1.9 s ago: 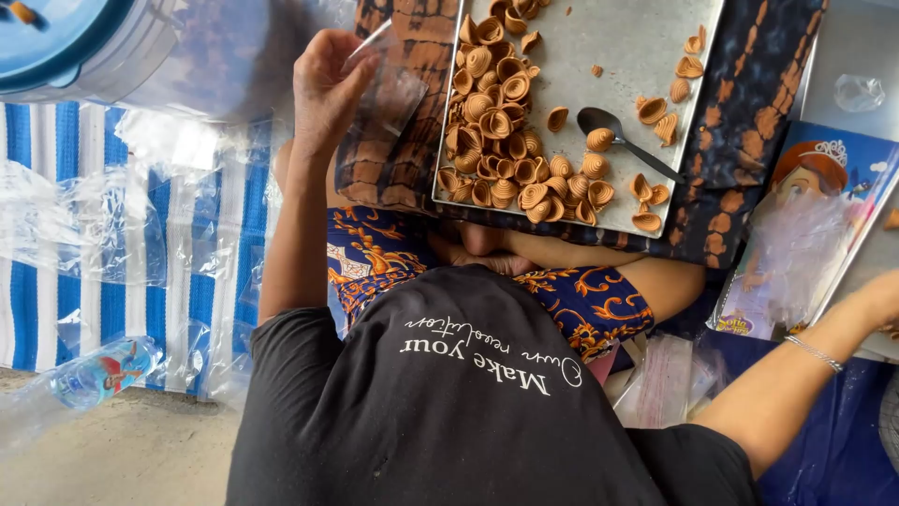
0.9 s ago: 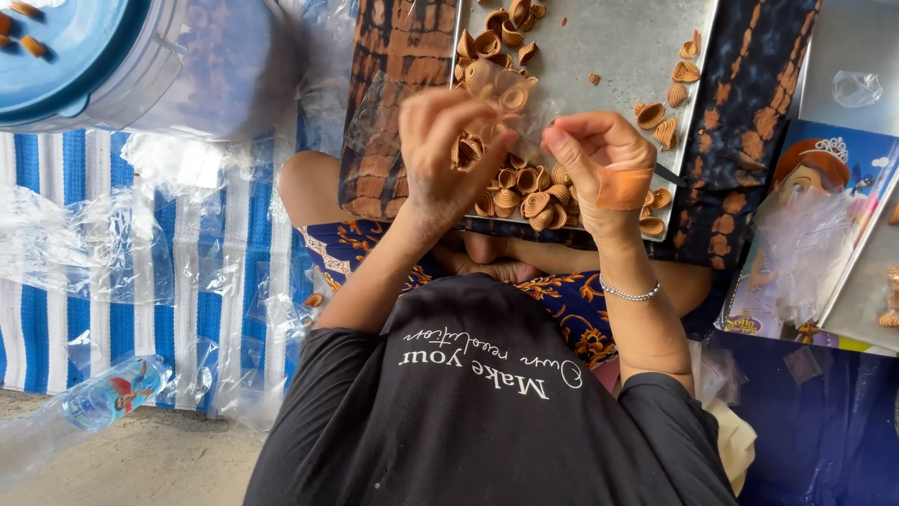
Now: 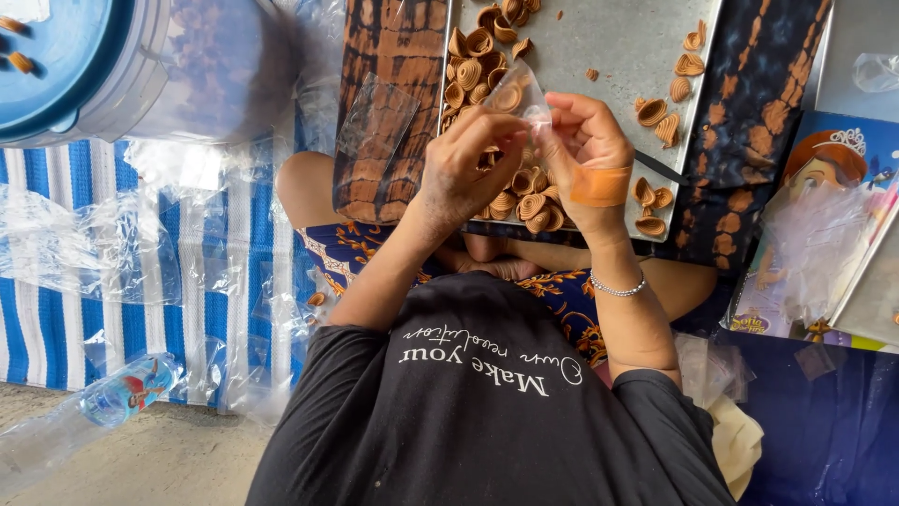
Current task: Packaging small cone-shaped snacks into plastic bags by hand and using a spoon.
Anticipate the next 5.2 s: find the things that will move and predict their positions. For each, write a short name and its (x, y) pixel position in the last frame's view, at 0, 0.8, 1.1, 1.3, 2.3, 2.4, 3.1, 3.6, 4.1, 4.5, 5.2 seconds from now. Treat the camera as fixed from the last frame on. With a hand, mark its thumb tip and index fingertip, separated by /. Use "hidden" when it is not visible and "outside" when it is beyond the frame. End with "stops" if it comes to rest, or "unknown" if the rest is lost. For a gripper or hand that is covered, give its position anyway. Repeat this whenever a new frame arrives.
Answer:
black plastic spoon: (643, 159) (643, 159) (643, 159) (643, 159) (643, 159) (643, 159) (643, 159) (613, 123) (473, 100) (668, 51) (606, 115)
small clear plastic bag: (517, 101) (595, 112) (549, 122) (530, 125) (538, 104) (540, 111) (485, 92) (409, 85) (389, 92) (408, 90) (445, 100)
left hand: (521, 137)/(523, 132) (512, 164)/(474, 66) (518, 110)/(527, 68) (506, 101)/(512, 59) (541, 132)/(542, 74) (532, 136)/(538, 65) (437, 50)/(480, 34) (351, 59)/(386, 28) (331, 65)/(361, 30) (357, 65)/(387, 36) (403, 68)/(434, 39)
right hand: (536, 131)/(549, 101) (555, 106)/(580, 83) (541, 107)/(580, 95) (564, 101)/(598, 133) (595, 129)/(531, 88) (601, 132)/(534, 87) (650, 154)/(650, 130) (647, 137)/(641, 128) (507, 100)/(495, 96) (704, 76)/(689, 62) (609, 128)/(596, 123)

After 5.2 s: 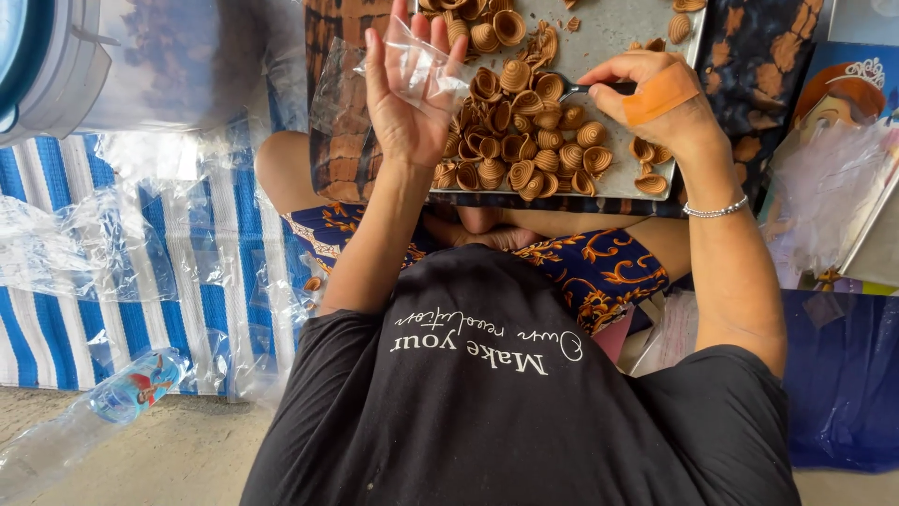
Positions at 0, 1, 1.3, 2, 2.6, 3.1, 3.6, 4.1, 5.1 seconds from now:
black plastic spoon: (579, 89) (512, 71) (635, 14) (518, 39) (562, 73) (528, 92) (536, 76) (538, 80) (546, 101)
small clear plastic bag: (419, 70) (468, 66) (441, 60) (411, 70) (425, 65) (468, 70) (499, 66) (492, 73) (426, 49)
portion of brown cone-shaped snacks: hidden hidden hidden (486, 49) (516, 75) (485, 75) (489, 80) (487, 83) (417, 66)
left hand: (368, 39)/(400, 1) (408, 42)/(448, 5) (383, 34)/outside (354, 45)/(378, 6) (376, 43)/(398, 1) (413, 70)/(452, 9) (471, 74)/(486, 18) (488, 88)/(488, 22) (396, 61)/(410, 30)
right hand: (598, 88)/(585, 84) (570, 79)/(546, 69) (678, 32)/(655, 11) (552, 36)/(531, 36) (607, 66)/(581, 63) (581, 81)/(558, 72) (634, 60)/(598, 66) (641, 71)/(598, 74) (579, 98)/(563, 94)

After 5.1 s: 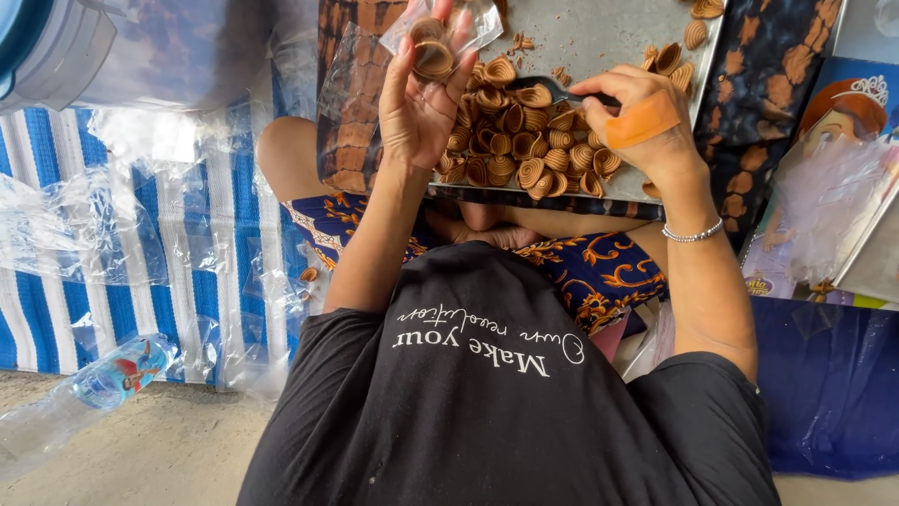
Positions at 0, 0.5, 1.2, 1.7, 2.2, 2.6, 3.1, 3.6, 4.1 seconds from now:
black plastic spoon: (565, 96) (605, 68) (564, 35) (597, 51) (557, 72) (585, 30) (624, 63) (589, 55) (550, 46)
small clear plastic bag: (441, 37) (454, 48) (478, 64) (442, 41) (440, 41) (477, 52) (490, 61) (516, 85) (529, 83)
portion of brown cone-shaped snacks: (431, 53) (445, 64) (478, 75) (440, 53) (439, 55) (475, 68) (494, 74) (526, 94) (536, 85)
left hand: (411, 47)/(426, 16) (417, 50)/(435, 11) (454, 61)/(473, 21) (421, 47)/(430, 6) (419, 52)/(430, 19) (459, 60)/(460, 19) (481, 68)/(484, 23) (515, 96)/(517, 40) (525, 104)/(520, 44)
right hand: (592, 96)/(576, 91) (633, 75)/(614, 65) (623, 54)/(581, 44) (620, 56)/(606, 44) (585, 78)/(569, 70) (627, 44)/(605, 29) (648, 74)/(634, 55) (551, 81)/(556, 72) (585, 71)/(584, 64)

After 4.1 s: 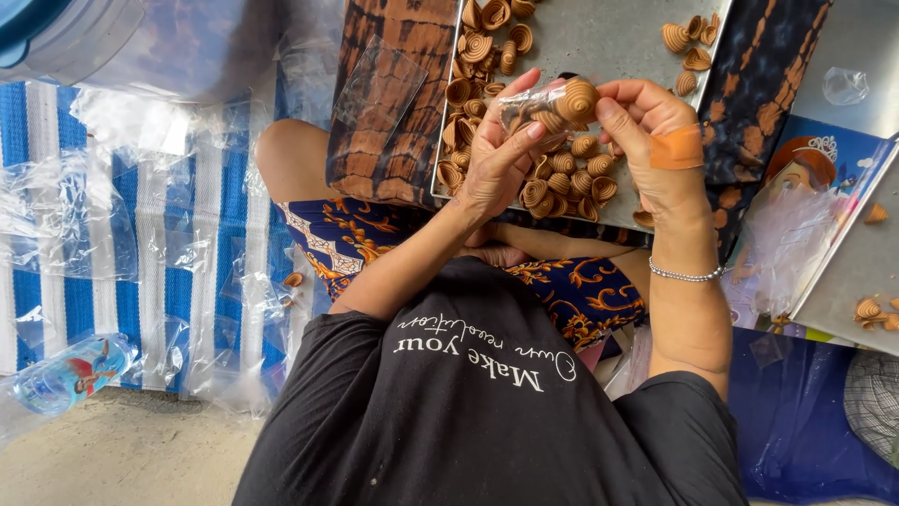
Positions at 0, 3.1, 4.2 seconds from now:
small clear plastic bag: (374, 84) (360, 59) (517, 154)
left hand: (540, 128)/(538, 73) (360, 51)/(346, 19) (518, 195)/(515, 152)
right hand: (598, 103)/(596, 97) (762, 145)/(765, 129) (563, 185)/(569, 172)

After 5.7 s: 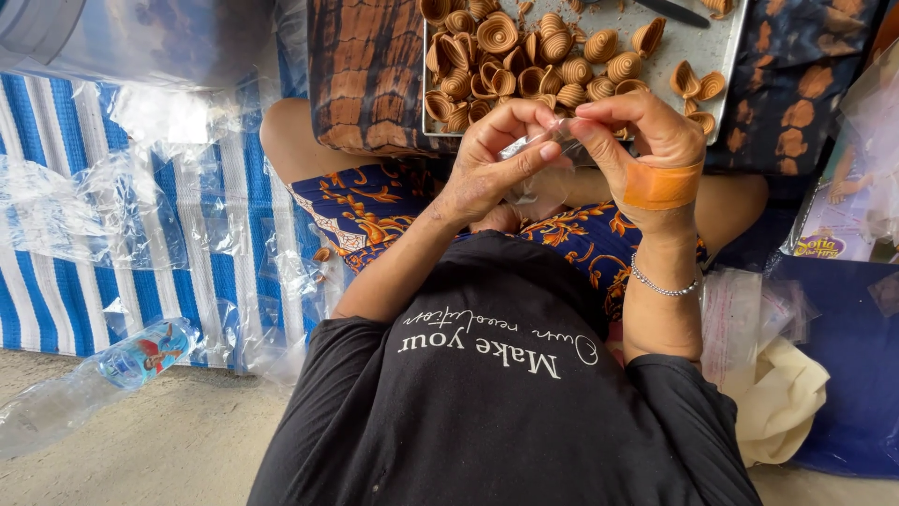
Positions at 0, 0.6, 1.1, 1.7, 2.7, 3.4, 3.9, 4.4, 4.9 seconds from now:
black plastic spoon: (660, 6) (660, 6) (660, 6) (660, 6) (660, 6) (660, 6) (626, 0) (695, 12) (651, 118)
small clear plastic bag: (541, 169) (528, 153) (532, 138) (530, 132) (475, 63) (482, 52) (455, 57) (409, 64) (420, 64)
left hand: (554, 149)/(555, 128) (517, 118)/(537, 106) (498, 113)/(550, 87) (512, 118)/(558, 93) (401, 7)/outside (438, 6)/outside (384, 4)/outside (338, 24)/outside (352, 22)/outside
right hand: (573, 120)/(584, 116) (559, 183)/(546, 136) (553, 129)/(553, 135) (546, 152)/(518, 141) (677, 38)/(662, 18) (497, 20)/(503, 25) (656, 8)/outside (756, 36)/(744, 29) (683, 114)/(672, 108)

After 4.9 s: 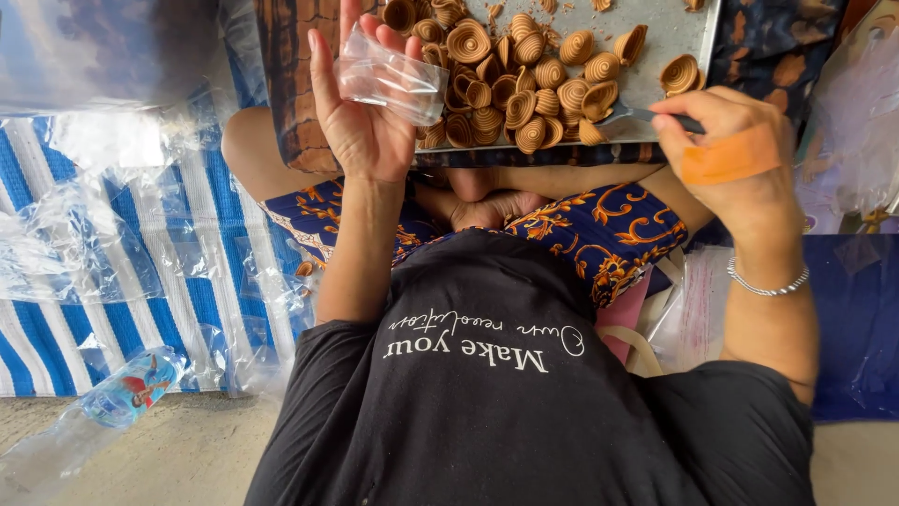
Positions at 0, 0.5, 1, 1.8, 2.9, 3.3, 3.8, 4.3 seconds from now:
black plastic spoon: (634, 117) (623, 73) (582, 38) (626, 40) (631, 61) (578, 50) (579, 43) (581, 93)
small clear plastic bag: (391, 79) (438, 64) (471, 41) (479, 40) (457, 41) (458, 49) (464, 41) (463, 42)
portion of brown cone-shaped snacks: hidden (558, 68) (506, 27) (480, 50) (446, 52) (452, 50) (450, 52) (458, 50)
left hand: (313, 41)/outside (361, 17)/outside (397, 9)/outside (428, 12)/outside (412, 20)/outside (443, 32)/outside (412, 36)/outside (414, 37)/outside
right hand: (667, 114)/(656, 108) (663, 77)/(651, 70) (635, 49)/(619, 33) (686, 53)/(670, 39) (672, 66)/(653, 56) (620, 57)/(605, 44) (635, 63)/(616, 49) (654, 88)/(626, 98)

